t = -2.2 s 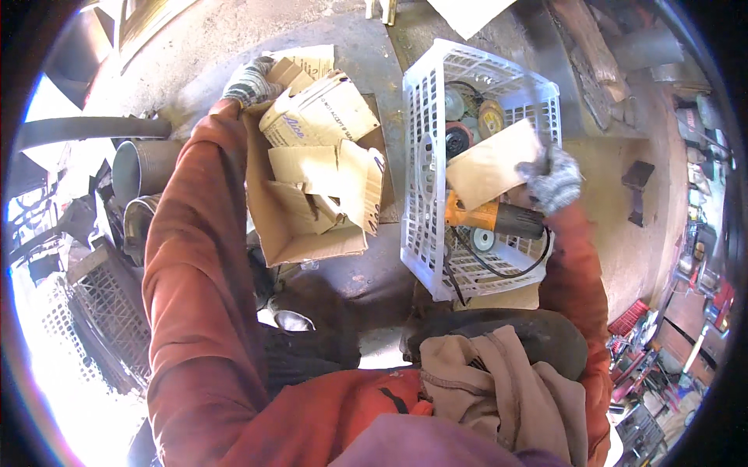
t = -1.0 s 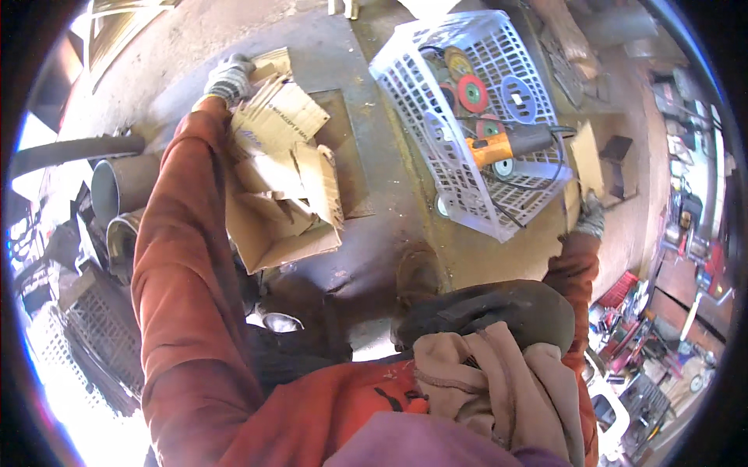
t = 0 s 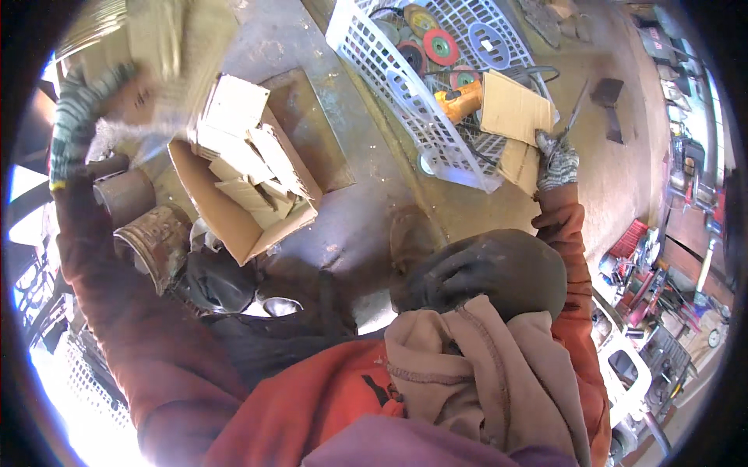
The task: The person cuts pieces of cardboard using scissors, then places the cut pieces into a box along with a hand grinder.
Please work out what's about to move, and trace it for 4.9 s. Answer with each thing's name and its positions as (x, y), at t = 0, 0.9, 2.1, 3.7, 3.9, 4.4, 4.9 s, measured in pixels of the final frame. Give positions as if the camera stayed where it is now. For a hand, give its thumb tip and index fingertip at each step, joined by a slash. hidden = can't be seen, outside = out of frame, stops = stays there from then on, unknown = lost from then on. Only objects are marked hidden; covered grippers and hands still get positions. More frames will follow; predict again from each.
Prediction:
small bunch of plain cardboard pieces: (514, 119) (562, 63) (618, 328) (611, 302) (600, 408) outside hidden
left hand: (126, 76)/(130, 64) (452, 188)/(452, 181) unknown
right hand: (535, 132)/(542, 120) (577, 90)/(556, 83) (615, 295)/(613, 259) (676, 284)/(674, 235) unknown

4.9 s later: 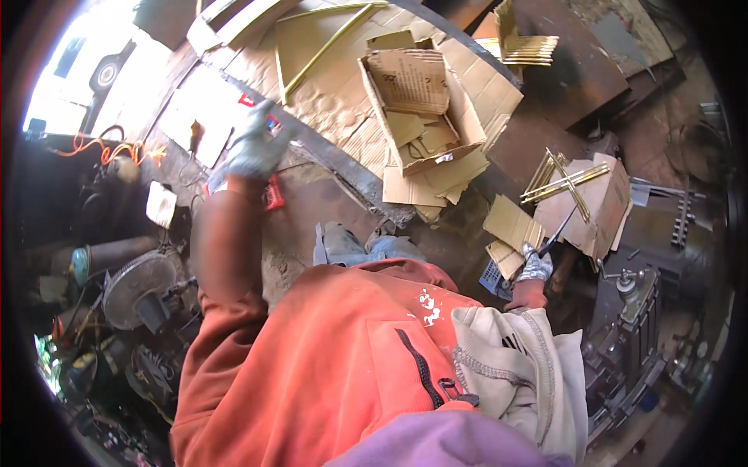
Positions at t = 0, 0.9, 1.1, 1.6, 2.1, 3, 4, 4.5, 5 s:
open cardboard box of scraps: (421, 111) (421, 111) (432, 123) (494, 85) (498, 86) (485, 80) (517, 93) (485, 93) (439, 72)
large metal scissors: (554, 236) (500, 113) (511, 160) (571, 134) (560, 140) (551, 116) (576, 151) (544, 146) (519, 138)
printed cardboard piece: (409, 79) (367, 1) (394, 31) hidden hidden hidden hidden hidden hidden
cardboard sheet with torn corner: hidden hidden hidden (438, 129) (449, 145) (435, 132) (444, 135) (424, 144) (353, 139)
left hand: (291, 129)/(273, 100) (353, 2)/outside (390, 47)/(401, 34) (379, 163)/(382, 144) (425, 145)/(415, 108) (429, 132)/(421, 85) (433, 133)/(434, 88) (399, 135)/(395, 131) (323, 137)/(325, 139)
right hand: (525, 244)/(537, 242) (463, 141)/(488, 131) (457, 158)/(487, 166) (537, 125)/(539, 138) (518, 131)/(526, 153) (517, 113)/(522, 129) (538, 143)/(542, 160) (512, 137)/(520, 153) (484, 143)/(484, 145)

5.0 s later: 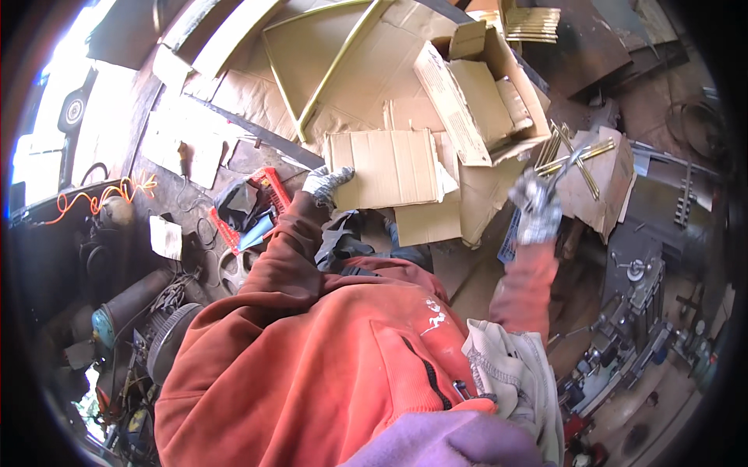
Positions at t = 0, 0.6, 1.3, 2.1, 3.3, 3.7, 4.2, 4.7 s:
large metal scissors: (559, 173) (420, 239) (418, 241) (404, 206) (393, 172) (409, 205) (408, 205) (408, 227)
cardboard sheet with torn corner: (386, 168) (395, 148) (398, 149) (405, 160) (409, 172) (444, 189) (444, 189) hidden
olive-brown cardboard piece: (482, 99) (482, 99) (482, 99) (482, 99) (482, 99) (482, 99) (494, 114) (443, 95)
left hand: (352, 170)/(352, 169) (355, 152)/(356, 152) (358, 154)/(360, 154) (381, 197)/(381, 156) (384, 204)/(392, 196) (352, 89)/(352, 90) (537, 77)/(538, 57) (434, 79)/(436, 73)
right hand: (527, 178)/(523, 175) (404, 282)/(410, 263) (415, 265)/(410, 265) (388, 236)/(394, 244) (381, 199)/(382, 202) (390, 222)/(393, 221) (398, 221)/(399, 214) (399, 269)/(408, 249)

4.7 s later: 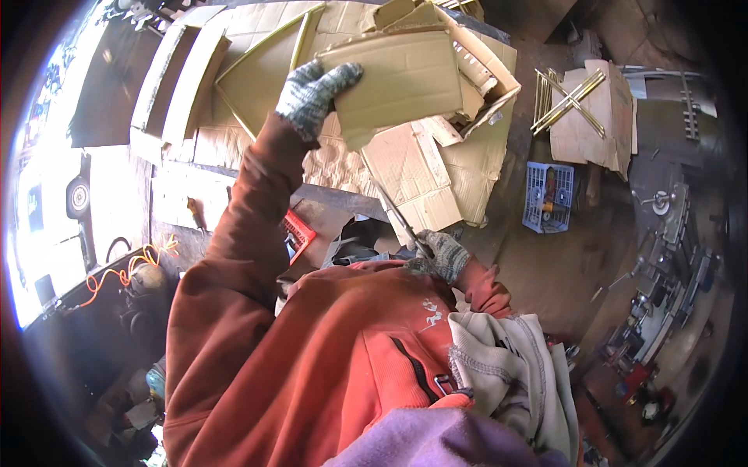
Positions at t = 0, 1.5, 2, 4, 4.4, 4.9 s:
large metal scissors: (404, 225) (396, 174) (392, 166) (484, 224) (492, 221) (444, 143)
olive-brown cardboard piece: (395, 84) (391, 164) (386, 176) (428, 79) hidden hidden
left hand: (362, 77)/(365, 69) (381, 171)/(384, 159) (382, 178)/(389, 166) (450, 70)/(450, 58) (384, 110)/(367, 75) (370, 172)/(356, 161)
right hand: (406, 269)/(412, 246) (384, 224)/(381, 210) (379, 218)/(379, 195) (455, 234)/(457, 239) (456, 233)/(462, 234) (436, 182)/(455, 173)

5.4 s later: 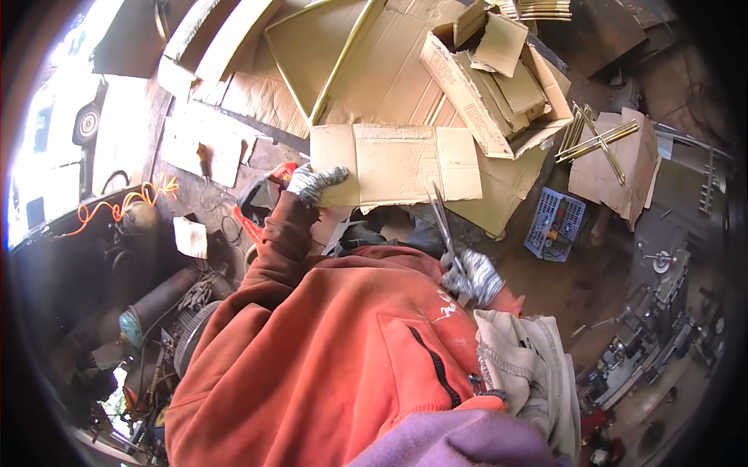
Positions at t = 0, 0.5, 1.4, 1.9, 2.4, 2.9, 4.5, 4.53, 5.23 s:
large metal scissors: (446, 236) (428, 245) (411, 205) (406, 184) (412, 176) (419, 165) (412, 165) (411, 166) (410, 178)
long creased cardboard strip: (395, 165) (383, 165) (389, 161) (395, 165) (398, 177) (352, 141) (386, 118) (386, 119) (401, 159)
left hand: (342, 172)/(341, 167) (327, 195)/(330, 187) (386, 202)/(387, 172) (387, 200)/(395, 187) (394, 200)/(402, 189) (366, 109)/(366, 101) (385, 131)/(385, 128) (384, 131)/(385, 129) (390, 147)/(391, 149)
right hand: (439, 279)/(448, 264) (430, 286)/(435, 277) (402, 233)/(409, 241) (396, 220)/(399, 224) (403, 206)/(400, 197) (402, 200)/(408, 201) (397, 210)/(402, 211) (395, 211)/(402, 212) (401, 218)/(406, 221)

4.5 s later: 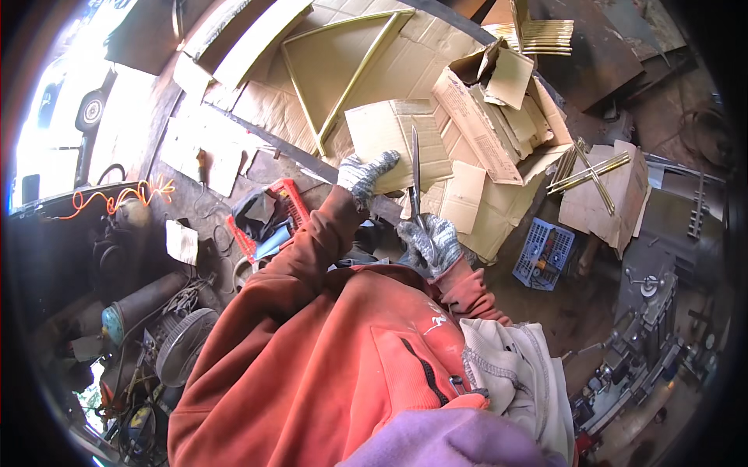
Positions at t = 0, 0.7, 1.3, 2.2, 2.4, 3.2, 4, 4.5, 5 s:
large metal scissors: (416, 189) (412, 201) (419, 191) (427, 168) (424, 148) (456, 217) (450, 247) (439, 252) (435, 217)
long creased cardboard strip: (397, 142) (406, 181) (390, 208) (376, 158) (394, 178) hidden (375, 139) stops
creased cardboard offcut: (456, 196) (456, 196) (456, 196) (456, 196) (456, 196) (456, 196) (455, 194) (441, 172) (444, 185)
left hand: (394, 154)/(394, 152) (397, 170)/(396, 172) (402, 199)/(403, 196) (386, 142)/(387, 143) (388, 164)/(392, 161) (411, 178)/(395, 163) (423, 194)/(405, 181) (409, 169)/(402, 166) (421, 185)/(417, 184)
right hand: (398, 231)/(403, 233) (402, 238)/(405, 242) (403, 224)/(398, 226) (426, 194)/(417, 207) (413, 175)/(406, 183) (444, 247)/(438, 254) (431, 274)/(433, 273) (426, 290)/(427, 286) (418, 253)/(415, 253)

